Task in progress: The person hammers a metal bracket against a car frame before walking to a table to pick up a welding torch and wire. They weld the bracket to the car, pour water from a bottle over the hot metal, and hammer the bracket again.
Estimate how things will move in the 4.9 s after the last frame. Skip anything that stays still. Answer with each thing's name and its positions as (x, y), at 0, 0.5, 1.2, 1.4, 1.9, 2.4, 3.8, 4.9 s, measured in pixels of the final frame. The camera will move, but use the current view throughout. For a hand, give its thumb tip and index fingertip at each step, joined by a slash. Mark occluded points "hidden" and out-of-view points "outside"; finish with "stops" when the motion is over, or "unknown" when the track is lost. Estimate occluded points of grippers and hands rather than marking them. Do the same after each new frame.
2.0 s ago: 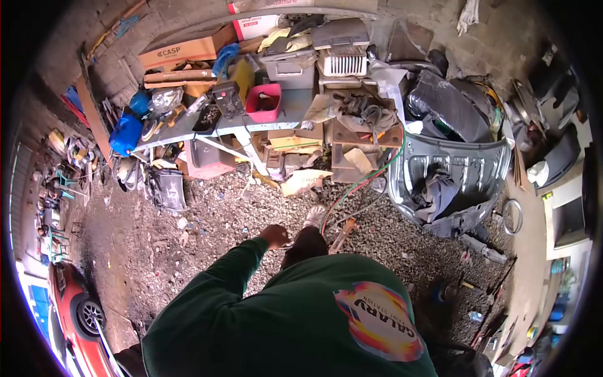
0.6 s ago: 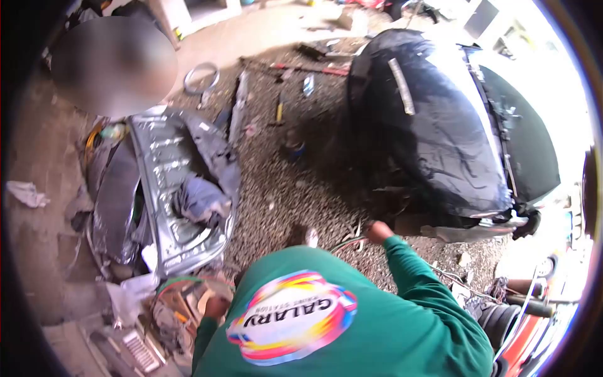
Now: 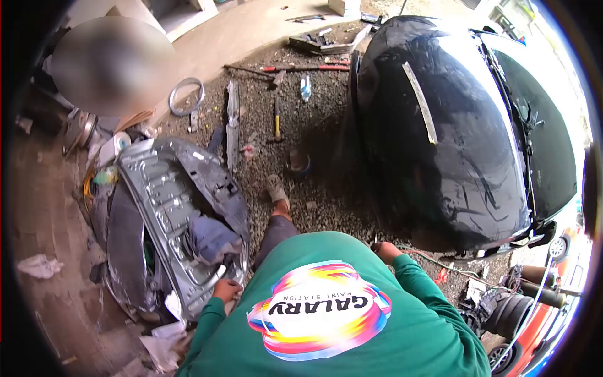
bundle of silver welding wire: hidden hidden (490, 47) (490, 47) (490, 47) (496, 56) (509, 48) (388, 128)
left hand: (241, 286)/(238, 285) (195, 124)/(191, 122) (259, 43)/(257, 45) (301, 4)/(299, 4) (463, 20)/(469, 21) (495, 50)/(498, 53) (505, 45)/(510, 49) (379, 119)/(389, 119)
right hand: (371, 254)/(371, 250) (366, 125)/(368, 124) (441, 61)/(457, 65) (444, 56)/(464, 64) (445, 56)/(466, 65) (447, 57)/(467, 65) (445, 56)/(466, 64) (189, 104)/(189, 107)

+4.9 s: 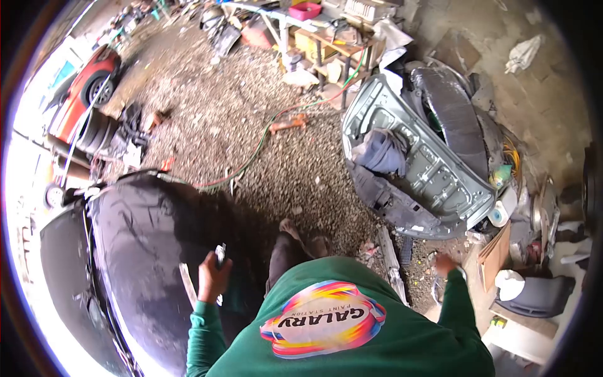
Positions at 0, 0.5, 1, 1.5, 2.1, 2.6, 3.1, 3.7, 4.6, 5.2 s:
brass gas welding torch: hidden (368, 42) (368, 42) (369, 47) (368, 48) (372, 37) (308, 41) (290, 49) (194, 71) (129, 118)
bundle of silver welding wire: (220, 256) (210, 174) (209, 117) (241, 66) (250, 53) (249, 53) (236, 36) (206, 65) (133, 130) (198, 112)
green lighter: hidden hidden hidden hidden hidden hidden hidden hidden (140, 121) (200, 106)
left hand: (229, 262)/(220, 263) (214, 144)/(211, 143) (208, 114)/(205, 116) (246, 60)/(242, 62) (255, 46)/(252, 49) (254, 46)/(250, 49) (243, 31)/(237, 32) (205, 53)/(202, 56) (135, 118)/(135, 119) (195, 100)/(196, 104)
right hand: (435, 262)/(434, 259) (397, 153)/(402, 152) (352, 72)/(357, 71) (361, 35)/(369, 35) (359, 35)/(364, 36) (357, 19)/(358, 21) (319, 10)/(313, 14) (293, 26)/(286, 26) (189, 56)/(184, 58) (134, 85)/(130, 97)

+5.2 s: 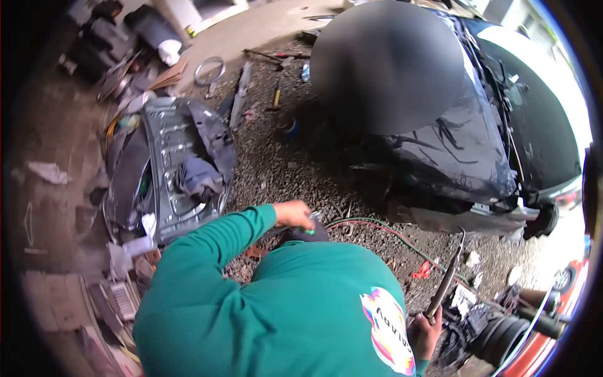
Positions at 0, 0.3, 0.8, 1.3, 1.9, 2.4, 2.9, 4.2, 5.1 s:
brass gas welding torch: (444, 286) (397, 221) (316, 102) (334, 28) (343, 15) (337, 28) hidden (143, 195) (270, 276)
bundle of silver welding wire: (313, 218) (254, 231) (179, 163) (197, 105) (245, 38) (281, 58) hidden (263, 55) (439, 119)
green lighter: (310, 231) (258, 241) (182, 169) (197, 106) hidden hidden hidden hidden hidden
clear water bottle with blue label: (306, 72) (306, 72) (306, 72) (306, 72) (306, 72) (306, 72) hidden (260, 67) (435, 141)
left hand: (307, 230)/(311, 228) (252, 247)/(261, 238) (184, 167)/(189, 161) (200, 106)/(202, 106) (245, 39)/(246, 40) (296, 60)/(298, 62) unknown
right hand: (418, 316)/(433, 300) (384, 261)/(396, 235) (306, 128)/(311, 125) (329, 38)/(331, 40) (339, 18)/(343, 21) (333, 20)/(336, 25) unknown

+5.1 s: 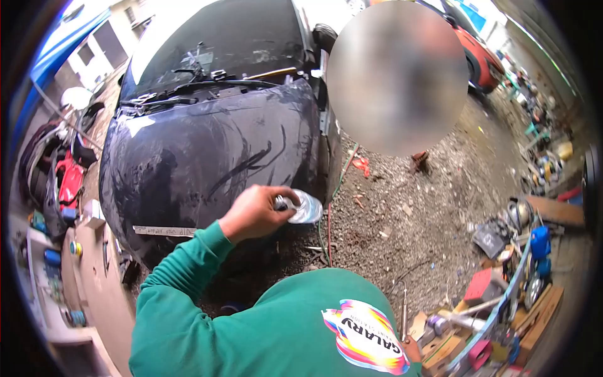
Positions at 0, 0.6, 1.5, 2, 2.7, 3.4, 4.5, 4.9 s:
brass gas welding torch: (405, 319) (453, 203) (412, 97) (403, 89) (391, 78) (364, 37) stops
bundle of silver welding wire: (281, 203) (226, 73) (204, 50) hidden hidden (341, 34) (358, 26) (358, 30)
green lighter: hidden hidden hidden hidden hidden (324, 25) (338, 16) (336, 20)
clear water bottle with blue label: (302, 207) (237, 105) (216, 79) (233, 59) (244, 58) stops
left hand: (290, 213)/(291, 205) (239, 74)/(231, 73) (214, 51)/(209, 53) (236, 32)/(227, 33) (248, 44)/(235, 44) (324, 19)/(324, 18) (331, 7)/(342, 13) (330, 12)/(341, 16)
right hand: (397, 342)/(402, 342) (454, 222)/(457, 221) (424, 109)/(423, 108) (407, 97)/(404, 97) (407, 85)/(403, 84) (386, 49)/(381, 47) stops

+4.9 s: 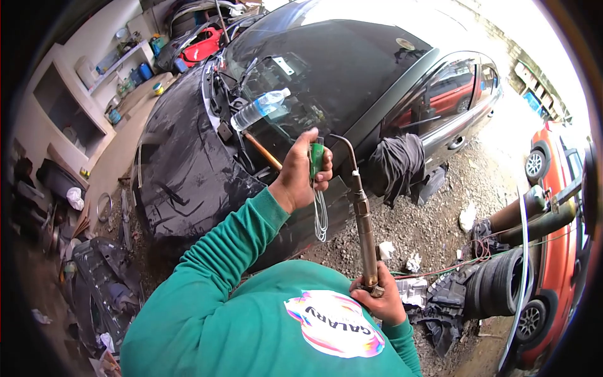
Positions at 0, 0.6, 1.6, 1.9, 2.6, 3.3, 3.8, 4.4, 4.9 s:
brass gas welding torch: (365, 234) (390, 226) (390, 134) (375, 136) (367, 172) (391, 180) (383, 187) (433, 170) (434, 167)
bundle of silver welding wire: (320, 212) (282, 247) (224, 139) (216, 181) (279, 180) (348, 160) (296, 223) (234, 150) (246, 155)
green lighter: (317, 158) (303, 200) (238, 155) (228, 148) stops
left hand: (315, 134)/(323, 157) (305, 193)/(304, 200) (233, 141)/(220, 139) (212, 151)/(213, 150) (266, 209)/(265, 189) (335, 147)/(330, 137) (270, 175)/(267, 179) (227, 148)/(220, 155) (240, 155)/(232, 163)
right hand: (352, 292)/(363, 275) (369, 289)/(381, 268) (394, 198)/(402, 202) (401, 180)/(402, 187) (408, 210)/(409, 199) (430, 221)/(430, 212) (421, 217)/(421, 210) (459, 204)/(457, 199) (463, 203)/(461, 198)

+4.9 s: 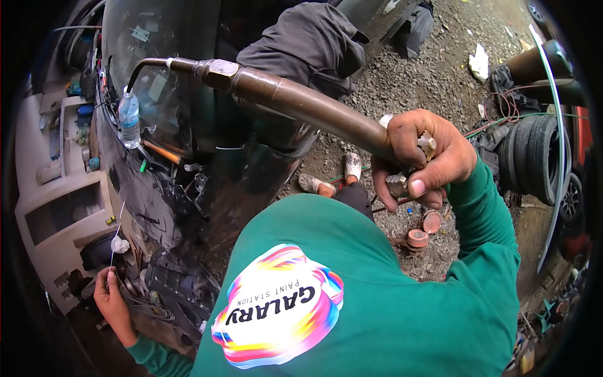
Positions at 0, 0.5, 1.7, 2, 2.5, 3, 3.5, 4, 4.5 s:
brass gas welding torch: (301, 104) (236, 128) (241, 173) (244, 169) (244, 172) stops
bundle of silver welding wire: (115, 253) (129, 261) (150, 213) (151, 208) stops
left hand: (110, 272)/(114, 272) (126, 278)/(129, 277) (143, 220)/(145, 217) (142, 213)/(145, 211) stops
right hand: (413, 190)/(417, 160) (344, 192)/(356, 163) (265, 169)/(269, 157) (269, 165)/(273, 151) stops

